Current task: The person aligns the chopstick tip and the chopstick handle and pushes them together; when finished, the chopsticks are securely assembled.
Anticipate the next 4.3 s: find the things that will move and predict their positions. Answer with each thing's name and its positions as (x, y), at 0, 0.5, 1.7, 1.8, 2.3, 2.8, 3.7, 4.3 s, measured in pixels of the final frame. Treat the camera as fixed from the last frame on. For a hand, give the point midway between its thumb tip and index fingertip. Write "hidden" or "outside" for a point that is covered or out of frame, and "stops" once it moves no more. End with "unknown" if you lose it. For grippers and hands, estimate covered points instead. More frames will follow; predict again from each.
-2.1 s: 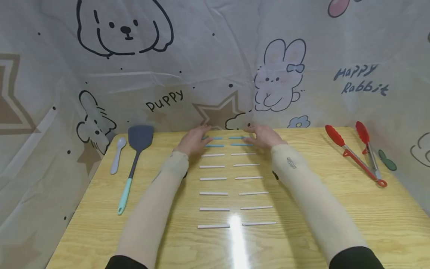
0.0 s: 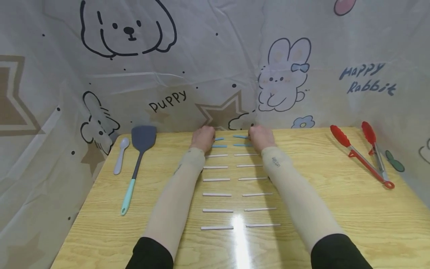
blue chopstick handle: (217, 139) (211, 135) (219, 153) (220, 154) (221, 154) (222, 155) (223, 156) (225, 156)
blue chopstick tip: (244, 137) (244, 131) (249, 154) stops
left hand: (214, 139) (207, 137) (215, 153) (216, 153) (218, 154) (216, 155) stops
right hand: (248, 137) (251, 133) (254, 157) stops

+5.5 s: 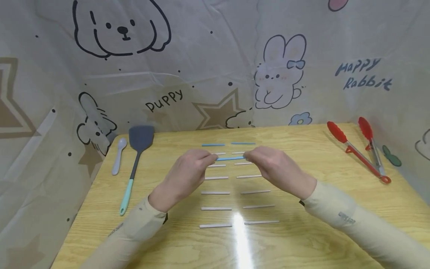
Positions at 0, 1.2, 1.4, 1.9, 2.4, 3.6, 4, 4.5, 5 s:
blue chopstick handle: (219, 160) (183, 167) (165, 188) (154, 190) (151, 188) (150, 187) (150, 184) stops
blue chopstick tip: (239, 158) (190, 155) (177, 159) (162, 161) (157, 161) stops
blue chopstick tip: (243, 143) (243, 143) (243, 143) (243, 143) (243, 143) (241, 143) (237, 139) (234, 137) (233, 138)
left hand: (211, 160) (184, 167) (174, 168) (158, 171) (153, 170) (157, 166) (180, 149) (208, 140) (211, 148)
right hand: (247, 160) (246, 152) (247, 149) (245, 142) (243, 140) (243, 141) (241, 137) stops

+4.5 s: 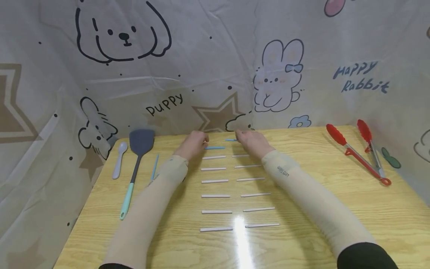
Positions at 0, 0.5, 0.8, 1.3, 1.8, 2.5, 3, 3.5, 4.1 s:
blue chopstick tip: (233, 140) (233, 140) (233, 140) (235, 138) (237, 137) (235, 149) (236, 152) (235, 152) (235, 155)
left hand: (208, 143) (211, 151) (209, 149) (204, 140) (205, 142) (209, 152) (210, 153) stops
right hand: (240, 139) (240, 139) (239, 139) (240, 138) (241, 138) (240, 149) (240, 152) stops

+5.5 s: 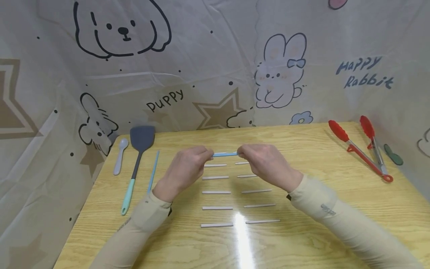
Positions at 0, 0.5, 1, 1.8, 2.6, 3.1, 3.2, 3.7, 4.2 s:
blue chopstick handle: (216, 155) (218, 156) (219, 160) (165, 180) (159, 185) stops
blue chopstick tip: (234, 154) (234, 153) (228, 155) (177, 152) (165, 161) stops
left hand: (209, 158) (214, 158) (214, 163) (173, 164) (165, 170) stops
right hand: (239, 154) (238, 153) (230, 153) (239, 154) (242, 150) (243, 151) (244, 152) (245, 150) (247, 150)

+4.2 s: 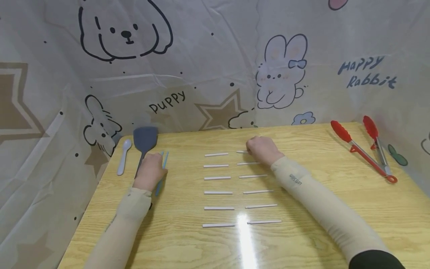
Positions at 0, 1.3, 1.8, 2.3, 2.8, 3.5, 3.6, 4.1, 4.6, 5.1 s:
white chopstick handle: (216, 154) (216, 154) (222, 153) (222, 153) (211, 146) (217, 152) stops
white chopstick tip: (245, 152) (236, 150) (235, 150) (235, 149) (238, 147) (235, 149) (235, 148) (234, 149) stops
left hand: (165, 168) (221, 154) (221, 153) (217, 150) (209, 147) (217, 152) stops
right hand: (248, 150) (239, 149) (238, 149) (239, 149) (242, 148) (239, 149) stops

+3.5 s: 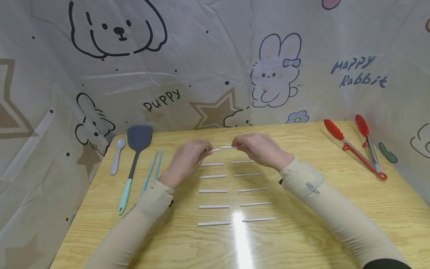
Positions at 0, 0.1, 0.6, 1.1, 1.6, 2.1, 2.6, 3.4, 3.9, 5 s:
white chopstick handle: (212, 151) (212, 151) (214, 149) (216, 151) (215, 152) (215, 152) (215, 152) (212, 152) (204, 149) (165, 180)
white chopstick tip: (230, 147) (230, 147) (229, 148) (229, 150) (229, 150) (228, 151) (227, 149) (224, 149) (217, 140) (178, 154)
left hand: (212, 151) (212, 150) (212, 150) (213, 152) (212, 153) (211, 154) (211, 153) (212, 153) (203, 153) (172, 166)
right hand: (235, 148) (235, 148) (234, 148) (234, 149) (234, 149) (234, 150) (233, 150) (231, 147) (224, 146) (239, 161)

